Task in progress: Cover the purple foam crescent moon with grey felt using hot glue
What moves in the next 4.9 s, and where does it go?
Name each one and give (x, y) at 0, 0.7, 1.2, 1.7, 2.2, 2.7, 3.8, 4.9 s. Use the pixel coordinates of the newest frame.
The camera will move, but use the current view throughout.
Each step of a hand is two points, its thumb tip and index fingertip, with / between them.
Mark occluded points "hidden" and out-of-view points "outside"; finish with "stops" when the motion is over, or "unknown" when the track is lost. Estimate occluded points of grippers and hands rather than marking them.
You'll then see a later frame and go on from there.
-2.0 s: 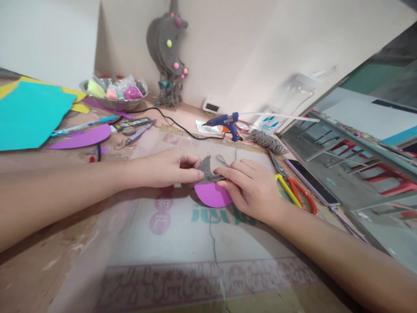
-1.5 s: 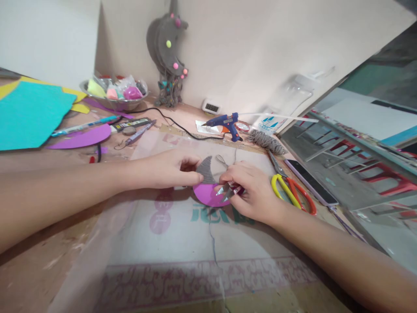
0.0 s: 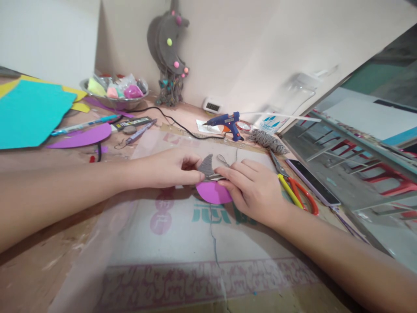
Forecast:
small metal thread snips: (219, 177) (219, 178) (227, 177) (225, 193) (226, 192) (237, 187) (230, 190) (221, 177)
left hand: (201, 179)/(197, 183) (199, 181)/(196, 184) (199, 180)/(198, 183) (207, 182)/(201, 185) (204, 178)/(203, 183) (211, 172)/(194, 179) (206, 179)/(197, 182) (207, 176)/(195, 181)
right hand: (222, 181)/(217, 172) (219, 183)/(216, 174) (224, 183)/(223, 170) (228, 187)/(221, 190) (226, 185)/(222, 189) (230, 186)/(227, 189) (229, 186)/(226, 187) (221, 183)/(220, 172)

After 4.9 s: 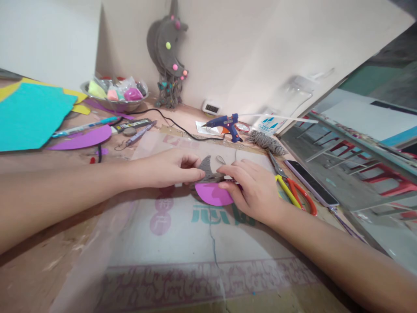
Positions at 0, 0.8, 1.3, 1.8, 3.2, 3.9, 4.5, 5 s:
purple foam crescent with grey-covered tip: (212, 190) (212, 190) (214, 192) (213, 192) (210, 193) (211, 193) (221, 190) (226, 192)
small metal thread snips: (220, 178) (217, 179) (232, 169) (227, 175) (221, 179) (222, 179) (243, 145) (267, 136)
left hand: (206, 176)/(194, 182) (204, 177)/(195, 182) (205, 178)/(198, 183) (203, 179)/(203, 183) (199, 178)/(200, 182) (200, 178)/(199, 182) (213, 173)/(197, 180) (208, 177)/(199, 183)
right hand: (219, 183)/(219, 173) (217, 183)/(218, 176) (224, 176)/(227, 163) (225, 179)/(221, 171) (217, 183)/(218, 178) (218, 184)/(218, 177) (241, 149)/(236, 151) (254, 138)/(247, 140)

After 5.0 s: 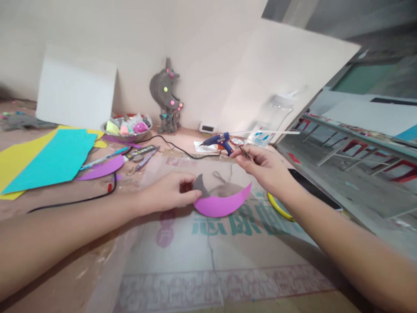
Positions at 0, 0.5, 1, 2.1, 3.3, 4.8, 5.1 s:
purple foam crescent with grey-covered tip: (218, 204) (207, 200) (206, 206) (205, 204) (209, 199) stops
small metal thread snips: (246, 154) (218, 200) (220, 204) (221, 204) (215, 190) stops
right hand: (236, 157)/(232, 159) (227, 197)/(218, 192) (213, 202)/(213, 202) (208, 199)/(213, 204) (219, 194)/(214, 186) (217, 196)/(213, 187) (216, 196)/(212, 188)

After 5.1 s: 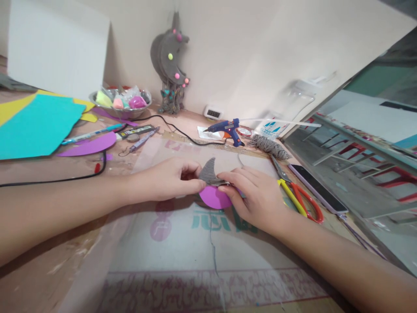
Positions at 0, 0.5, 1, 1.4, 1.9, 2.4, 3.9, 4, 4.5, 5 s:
small metal thread snips: (222, 183) (220, 183) (222, 183) (222, 182) (222, 182) (221, 181) (233, 196) (231, 197) (231, 197) (234, 199)
left hand: (204, 186)/(200, 191) (205, 185)/(195, 189) (207, 183)/(197, 188) (205, 184)/(198, 188) (205, 184)/(198, 189) (205, 184)/(196, 189) (208, 182)/(201, 187) (211, 182)/(201, 186) (211, 181)/(202, 185) (208, 173)/(200, 182)
right hand: (223, 188)/(219, 178) (223, 187)/(219, 180) (223, 187)/(219, 177) (224, 187)/(221, 176) (223, 186)/(219, 176) (223, 185)/(219, 177) (222, 186)/(223, 190) (220, 186)/(222, 190) (223, 185)/(224, 189) (223, 187)/(224, 193)

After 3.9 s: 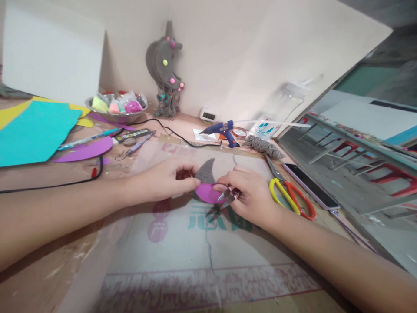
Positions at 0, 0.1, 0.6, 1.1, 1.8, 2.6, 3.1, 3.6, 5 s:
purple foam crescent with grey-covered tip: (208, 190) (207, 191) (208, 189) (207, 192) (211, 196) (214, 196) (219, 203) (218, 202) (216, 196)
small metal thread snips: (227, 196) (226, 197) (226, 196) (228, 198) (233, 193) (235, 190) (237, 176) (233, 181) (219, 183)
left hand: (203, 183)/(196, 188) (206, 183)/(196, 187) (205, 182)/(198, 186) (202, 174)/(195, 183) (205, 183)/(190, 190) (205, 187)/(194, 193) (208, 192)/(200, 195) (206, 191)/(197, 197) (205, 186)/(195, 193)
right hand: (216, 186)/(218, 190) (215, 186)/(217, 190) (218, 185)/(218, 190) (218, 187)/(219, 193) (225, 190)/(222, 193) (217, 184)/(212, 174) (216, 175)/(224, 187) (215, 176)/(218, 178) (220, 187)/(219, 178)

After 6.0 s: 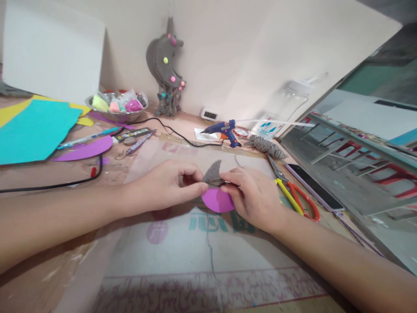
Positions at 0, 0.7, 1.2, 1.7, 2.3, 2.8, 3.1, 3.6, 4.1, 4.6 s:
small metal thread snips: (221, 183) (219, 183) (220, 183) (219, 182) (218, 183) (229, 188) (230, 189) (233, 188) (234, 188) (228, 192)
right hand: (224, 187)/(221, 178) (222, 187)/(219, 181) (222, 187)/(220, 180) (222, 187)/(220, 181) (220, 189)/(219, 182) (225, 189)/(222, 185) (228, 192)/(225, 193) (225, 190)/(227, 193) (224, 188)/(228, 194) (219, 196)/(220, 198)

